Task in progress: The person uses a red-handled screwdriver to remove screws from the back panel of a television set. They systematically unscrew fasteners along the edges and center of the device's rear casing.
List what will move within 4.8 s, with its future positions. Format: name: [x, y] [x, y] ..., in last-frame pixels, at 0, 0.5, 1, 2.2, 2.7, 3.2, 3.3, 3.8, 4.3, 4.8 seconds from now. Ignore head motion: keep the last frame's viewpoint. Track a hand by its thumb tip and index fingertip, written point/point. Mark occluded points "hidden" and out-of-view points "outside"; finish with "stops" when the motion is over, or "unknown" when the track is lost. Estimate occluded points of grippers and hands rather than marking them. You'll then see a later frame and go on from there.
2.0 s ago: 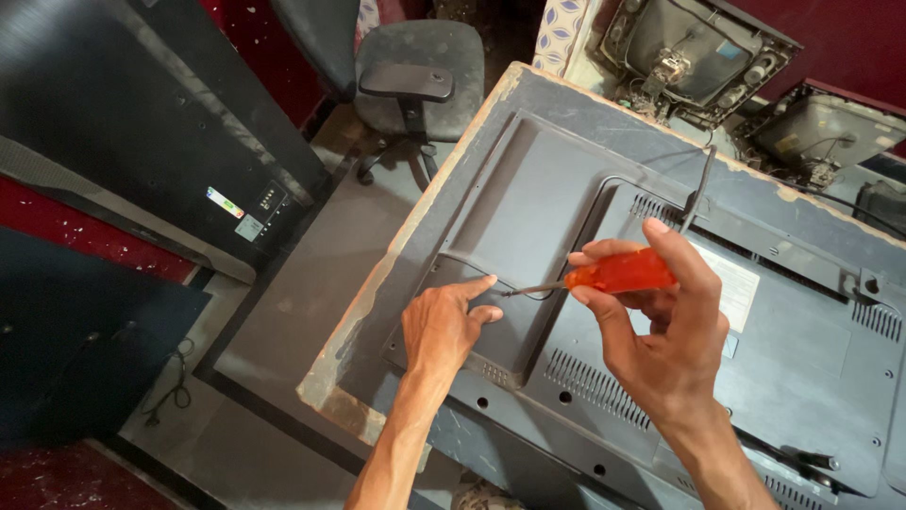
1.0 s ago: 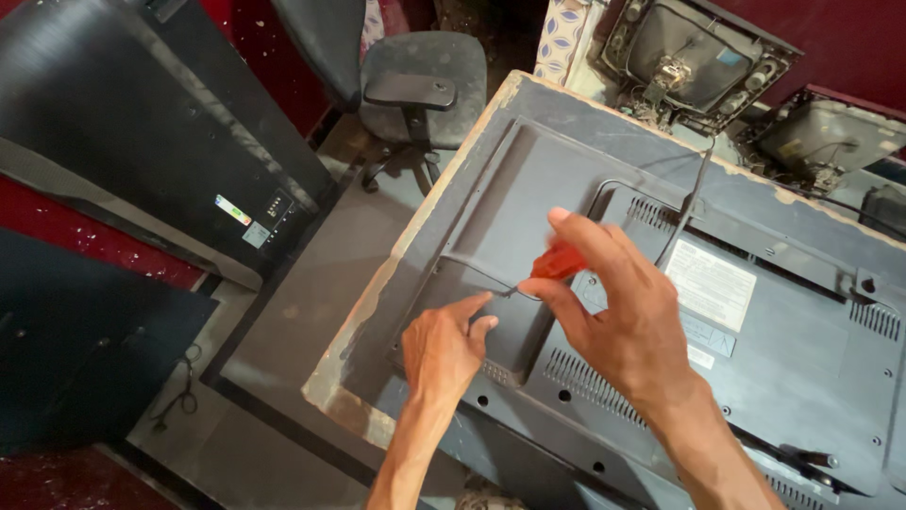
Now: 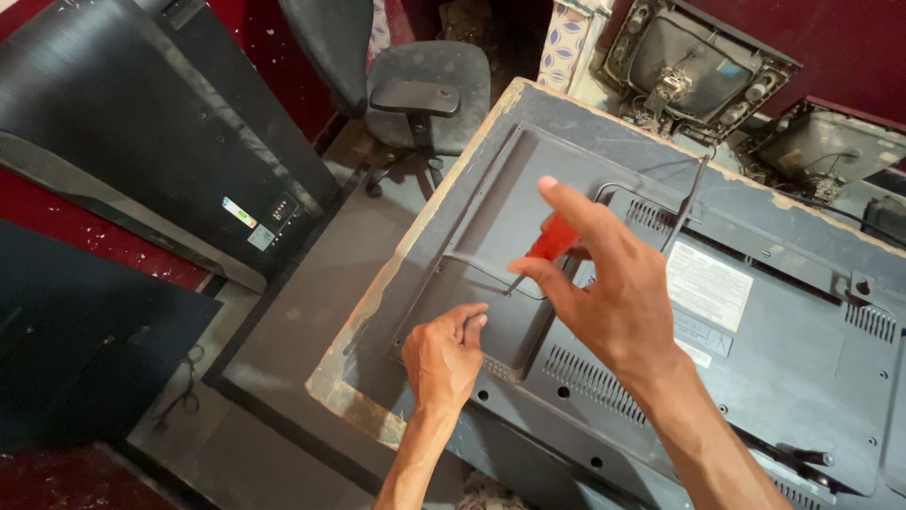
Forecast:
red-handled screwdriver: [552, 242] [556, 247] [554, 245] [557, 269] [563, 272] [559, 271] [560, 268] [567, 253] [558, 248] [558, 245]
left hand: [483, 315]/[481, 306] [468, 312]/[464, 299] [466, 314]/[461, 299] [488, 317]/[479, 296] [503, 324]/[503, 289] [503, 325]/[501, 286] [500, 326]/[497, 287] [503, 323]/[498, 282] stops
right hand: [514, 268]/[547, 180] [515, 263]/[552, 180] [518, 261]/[552, 182] [536, 292]/[563, 224] [540, 295]/[571, 226] [531, 290]/[574, 220] [544, 288]/[575, 225] [543, 278]/[586, 206] [528, 267]/[572, 191] [528, 261]/[570, 188]

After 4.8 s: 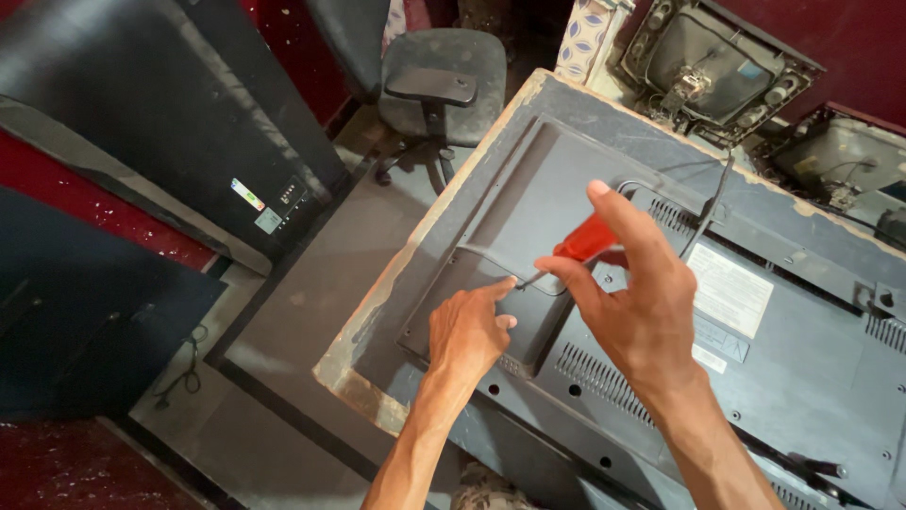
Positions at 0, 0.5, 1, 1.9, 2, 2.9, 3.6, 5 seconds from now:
red-handled screwdriver: [580, 244] [581, 242] [582, 238] [582, 248] [588, 242] [578, 276] [571, 265] [552, 255]
small metal screw: [520, 288] [520, 285] [521, 283] [523, 291] [526, 294] [535, 345] [520, 318] [478, 251]
left hand: [511, 319]/[510, 276] [508, 319]/[507, 278] [506, 320]/[506, 278] [485, 300]/[471, 271] [467, 305]/[452, 278] [389, 446]/[399, 418] [386, 386]/[402, 374] [411, 290]/[423, 287]
right hand: [546, 259]/[597, 185] [549, 254]/[603, 188] [555, 249]/[594, 178] [545, 260]/[592, 188] [552, 267]/[603, 190] [559, 288]/[579, 219] [538, 277]/[576, 206] [546, 264]/[606, 220]

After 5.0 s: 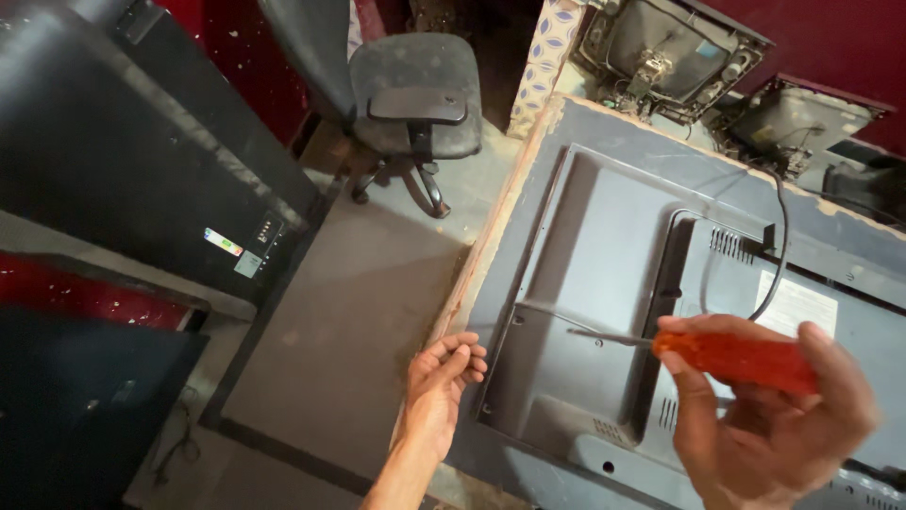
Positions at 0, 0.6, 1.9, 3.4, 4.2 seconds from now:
red-handled screwdriver: [701, 353] [693, 366] [670, 415] [584, 398] [511, 387]
small metal screw: hidden hidden [471, 380] [467, 392] [454, 395]
left hand: [465, 347]/[474, 340] [472, 343]/[482, 339] [461, 377]/[466, 373] [489, 391]/[475, 367] [490, 390]/[473, 364]
right hand: [676, 351]/[792, 330] [681, 357]/[783, 344] [653, 405]/[678, 385] [569, 395]/[636, 374] [509, 392]/[521, 357]

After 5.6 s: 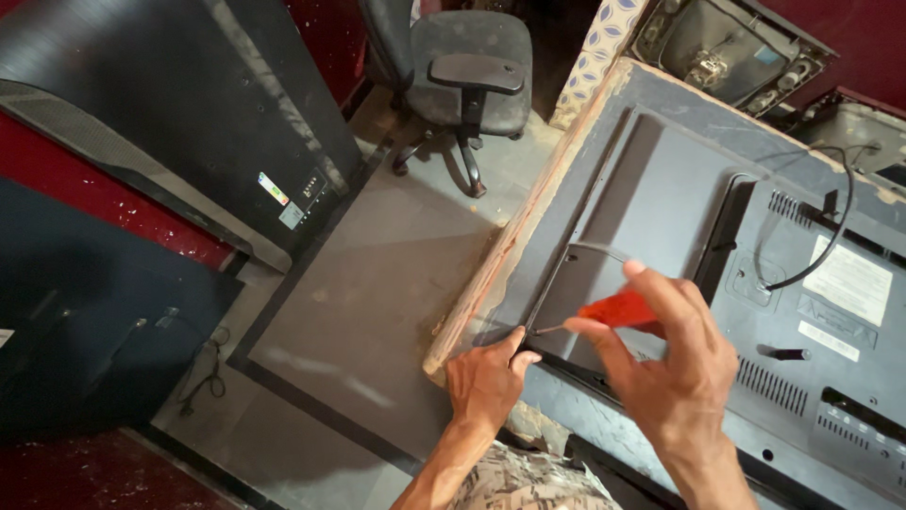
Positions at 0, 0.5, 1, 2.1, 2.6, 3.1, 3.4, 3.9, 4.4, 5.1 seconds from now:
red-handled screwdriver: [609, 312] [608, 305] [609, 311] [612, 312] [610, 309] [622, 320] [617, 319] [707, 329] [744, 428] [705, 435]
left hand: [538, 354]/[521, 329] [539, 354]/[523, 329] [539, 354]/[524, 330] [532, 350]/[521, 331] [533, 349]/[526, 329] [534, 351]/[525, 330] [533, 353]/[525, 330] [526, 355]/[521, 327] [514, 364]/[528, 374] [531, 353]/[546, 372]
right hand: [581, 317]/[640, 254] [579, 312]/[632, 259] [592, 319]/[638, 269] [589, 324]/[643, 273] [582, 323]/[631, 262] [590, 325]/[651, 267] [589, 327]/[660, 275] [696, 326]/[818, 304] [742, 423]/[768, 415] [738, 433]/[748, 414]

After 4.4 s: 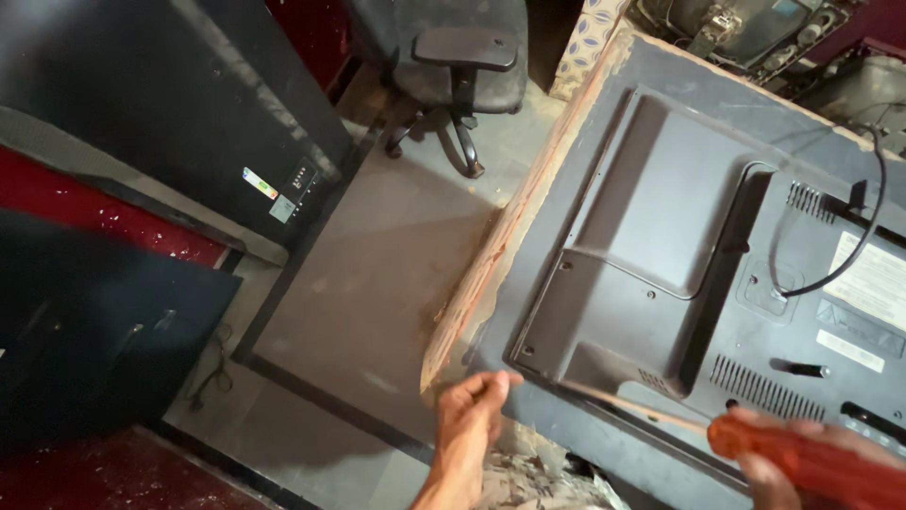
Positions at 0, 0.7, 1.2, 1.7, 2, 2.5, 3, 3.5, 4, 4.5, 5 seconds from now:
red-handled screwdriver: [750, 442] [709, 443] [689, 414] [721, 320] [697, 279] [654, 234] [634, 231] [629, 227] [635, 234] stops
small metal screw: hidden [530, 386] [533, 362] [547, 279] [555, 271] stops
left hand: [504, 376]/[520, 385] [522, 361]/[540, 381] [537, 327]/[533, 319] [572, 312]/[524, 281] [572, 319]/[526, 285] [575, 318]/[531, 279] [573, 316]/[535, 273] [573, 316]/[537, 272] [572, 315]/[527, 271] stops
right hand: [748, 435]/[776, 429] [744, 441]/[755, 420] [744, 404]/[756, 381] [712, 316]/[756, 301] [685, 275]/[749, 247] [648, 248]/[717, 196] [606, 250]/[687, 179] [604, 241]/[674, 176] [603, 248]/[680, 173] [607, 232]/[678, 169] [605, 244]/[681, 175]

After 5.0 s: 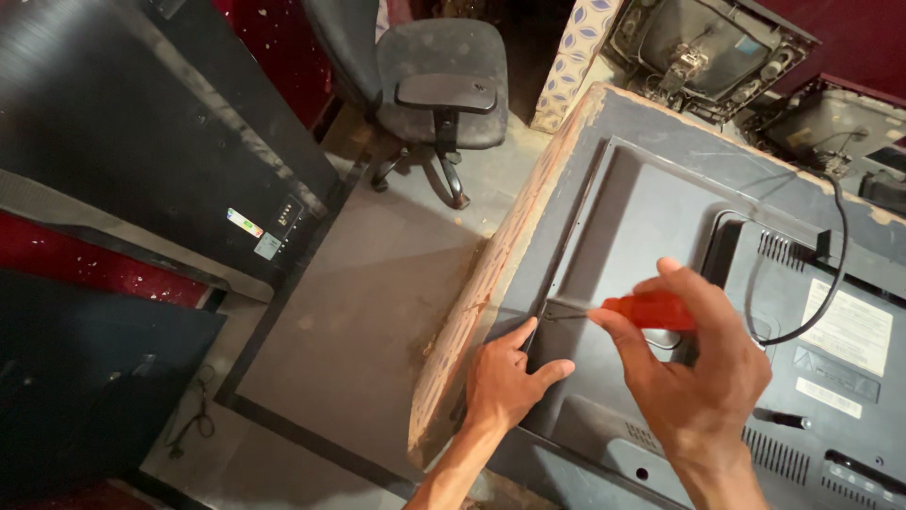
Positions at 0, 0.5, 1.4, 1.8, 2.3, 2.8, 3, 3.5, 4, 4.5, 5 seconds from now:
red-handled screwdriver: [634, 310] [635, 297] [621, 295] [650, 298] [758, 384] outside outside outside outside outside hidden
left hand: [571, 370]/[527, 322] [571, 369]/[527, 319] [573, 367]/[528, 319] [572, 367]/[528, 320] [516, 334]/[544, 349] [518, 366]/[529, 392] [501, 375]/[519, 391] [662, 462]/[672, 462] outside outside outside
right hand: [600, 313]/[672, 254] [609, 302]/[667, 247] [580, 310]/[649, 248] [626, 297]/[711, 256] [779, 366]/[805, 364] outside outside outside outside outside outside

